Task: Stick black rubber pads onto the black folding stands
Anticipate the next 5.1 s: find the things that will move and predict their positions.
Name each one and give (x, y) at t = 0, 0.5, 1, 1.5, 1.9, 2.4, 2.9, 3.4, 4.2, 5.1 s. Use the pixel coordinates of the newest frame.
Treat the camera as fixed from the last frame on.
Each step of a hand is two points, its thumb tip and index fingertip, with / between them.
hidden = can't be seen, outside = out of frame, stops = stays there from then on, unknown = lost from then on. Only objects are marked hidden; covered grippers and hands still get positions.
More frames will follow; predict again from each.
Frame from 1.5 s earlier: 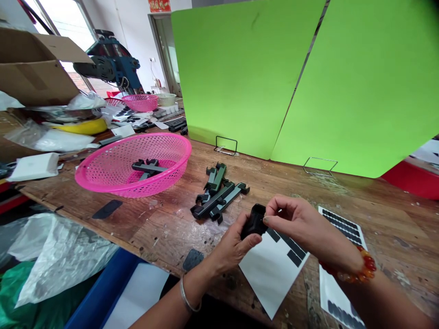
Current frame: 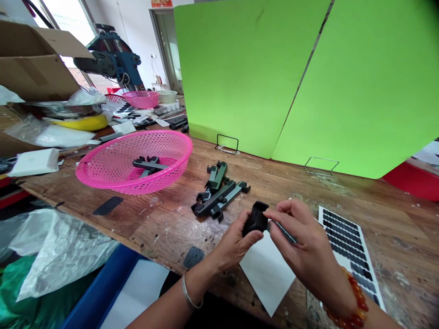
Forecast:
black folding stand: (254, 222) (256, 222) (225, 248) (224, 244) (226, 243) (224, 247) (215, 219) (241, 224) (241, 224) (235, 218)
white backing sheet of black rubber pads: (273, 259) (273, 259) (273, 259) (282, 249) (279, 249) (274, 252) stops
small black rubber pad: hidden hidden hidden (278, 234) (271, 235) (281, 229) (263, 222) (241, 225) (240, 224) (230, 221)
left hand: (263, 232)/(261, 219) (266, 234)/(263, 219) (258, 273)/(253, 251) (274, 266)/(273, 239) (275, 267)/(272, 239) (198, 246)/(206, 228) (223, 234)/(211, 198) (239, 241)/(240, 203) (242, 240)/(242, 203) (234, 221)/(235, 211)
right hand: (274, 223)/(264, 217) (280, 239)/(264, 221) (285, 238)/(284, 243) (282, 237)/(281, 237) (279, 242)/(277, 243) (282, 229)/(286, 230) (266, 218)/(270, 223) (245, 225)/(253, 231) (245, 225)/(252, 233) (247, 246)/(230, 221)

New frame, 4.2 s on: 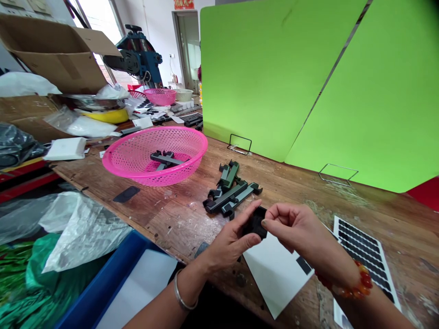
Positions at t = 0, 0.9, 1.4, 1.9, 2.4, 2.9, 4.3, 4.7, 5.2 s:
black folding stand: (254, 224) (249, 218) (172, 155) (163, 161) (158, 164) stops
black folding stand: (226, 196) (226, 196) (226, 196) (226, 196) (226, 196) (226, 196) (258, 226) (260, 230) (263, 231)
small black rubber pad: (259, 223) (249, 218) hidden hidden hidden hidden hidden hidden hidden
small black rubber pad: hidden hidden (308, 269) (308, 269) (307, 264) (310, 273) (275, 227) (267, 227) (268, 229)
left hand: (261, 238)/(260, 202) (253, 220)/(254, 209) (182, 144)/(176, 136) unknown
right hand: (264, 225)/(272, 233) (266, 246)/(250, 219) (312, 245)/(304, 238) (313, 268)/(312, 273) (311, 268)/(311, 266) (314, 275)/(314, 279) (281, 223)/(285, 234) (273, 224)/(281, 232) (276, 224)/(287, 235)

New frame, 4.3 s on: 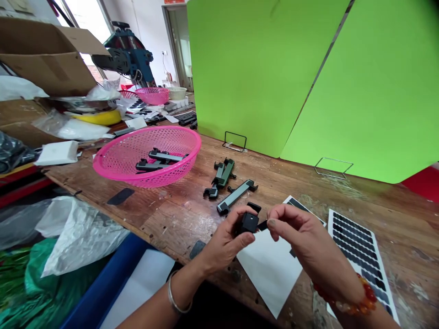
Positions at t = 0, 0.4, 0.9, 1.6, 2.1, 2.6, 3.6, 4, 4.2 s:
black folding stand: (247, 224) (249, 228) (252, 229) (254, 230) (257, 228) (221, 243) stops
left hand: (255, 236)/(254, 216) (261, 245)/(260, 221) (264, 247)/(264, 223) (268, 247)/(266, 223) (270, 243)/(271, 223) (258, 258)/(257, 246) (276, 247)/(272, 228) stops
right hand: (268, 221)/(273, 231) (260, 222)/(268, 229) (263, 222)/(274, 232) (269, 224)/(267, 231) (281, 253)/(263, 237) (290, 237)/(288, 242) (277, 233)/(277, 236) (277, 231)/(277, 232) (277, 230)/(278, 232)

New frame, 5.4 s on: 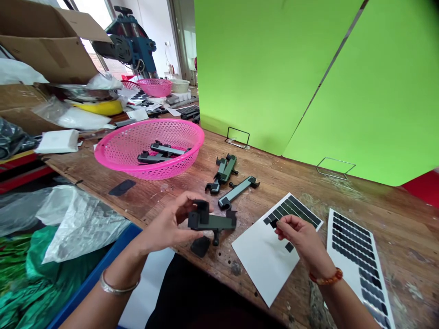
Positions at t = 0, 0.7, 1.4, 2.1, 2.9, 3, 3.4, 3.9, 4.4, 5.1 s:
black folding stand: (211, 220) (241, 215) (242, 216) (241, 213) (159, 147) (152, 142) (154, 158) stops
black folding stand: (238, 191) (238, 191) (238, 191) (238, 191) (238, 191) (238, 191) (238, 191) (238, 191) (238, 191) (229, 196)
small black rubber pad: (274, 223) (244, 215) (244, 216) (241, 213) hidden hidden hidden hidden hidden hidden
small black rubber pad: (267, 220) (267, 220) (267, 220) (267, 220) (267, 220) (267, 220) (267, 220) (268, 219) (266, 232) (273, 229)
left hand: (204, 233)/(206, 205) (246, 236)/(245, 193) (249, 237)/(247, 194) (246, 231)/(248, 193) unknown
right hand: (276, 221)/(279, 228) (250, 215)/(258, 222) (250, 215)/(258, 221) (259, 233)/(245, 215) (292, 234)/(288, 229) (296, 232)/(294, 230) (278, 223)/(274, 228) (271, 221)/(269, 223) (272, 230)/(274, 236) (277, 227)/(281, 236)

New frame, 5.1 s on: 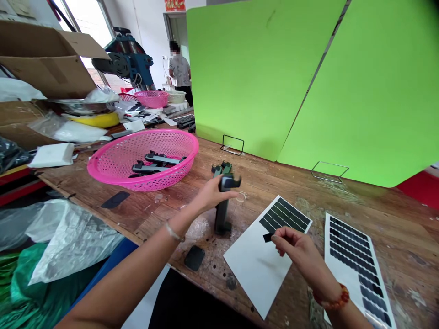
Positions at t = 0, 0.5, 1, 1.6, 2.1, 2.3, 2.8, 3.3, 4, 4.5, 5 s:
black folding stand: (224, 205) (231, 211) (240, 218) (244, 222) (245, 221) (245, 222) (233, 223) (224, 245) (228, 245) (227, 247) (210, 224)
small black rubber pad: (268, 238) (246, 223) (242, 218) (247, 221) (248, 221) (247, 222) hidden hidden hidden hidden hidden
small black rubber pad: (279, 254) (279, 254) (279, 254) (279, 254) (279, 254) (279, 254) (279, 254) (282, 249) (280, 255) (272, 246) (246, 234)
left hand: (237, 194)/(232, 182) (228, 219)/(231, 197) (240, 226)/(243, 209) (247, 232)/(249, 212) (247, 232)/(251, 213) (248, 233)/(250, 214) (238, 226)/(239, 229) (276, 292)/(270, 255) (276, 276)/(278, 255) (198, 247)/(209, 236) (218, 235)/(218, 209)
right hand: (271, 236)/(276, 245) (250, 221)/(256, 228) (250, 218)/(254, 224) (257, 223)/(258, 228) (257, 225)/(260, 228) (256, 224)/(261, 228) (266, 221)/(269, 217) (287, 252)/(286, 254) (285, 255)/(287, 262) (275, 248)/(279, 254) (248, 232)/(254, 238)

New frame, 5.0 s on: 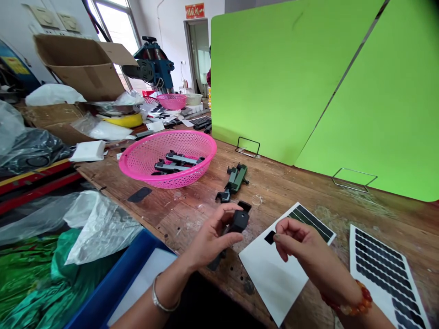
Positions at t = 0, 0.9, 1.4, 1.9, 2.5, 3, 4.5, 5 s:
black folding stand: (235, 224) (249, 228) (249, 231) (213, 183) (158, 167) (155, 171) stops
black folding stand: (238, 177) (238, 177) (238, 177) (238, 177) (238, 177) (238, 177) (240, 174) (245, 183)
white backing sheet of black rubber pads: (285, 260) (285, 260) (285, 260) (285, 260) (285, 260) (288, 257) (281, 251) (281, 251)
small black rubber pad: (270, 238) (255, 225) (254, 230) hidden hidden hidden hidden hidden
left hand: (243, 235)/(241, 210) (253, 236)/(258, 219) (256, 240)/(257, 224) (211, 182)/(212, 187) (197, 159)/(192, 153) (303, 287)/(307, 255) (244, 178)/(239, 174) (254, 182)/(253, 177)
right hand: (273, 236)/(278, 242) (260, 224)/(267, 234) (258, 231)/(266, 230) (284, 242)/(288, 242) (316, 256)/(315, 262) (317, 258)/(315, 261) unknown

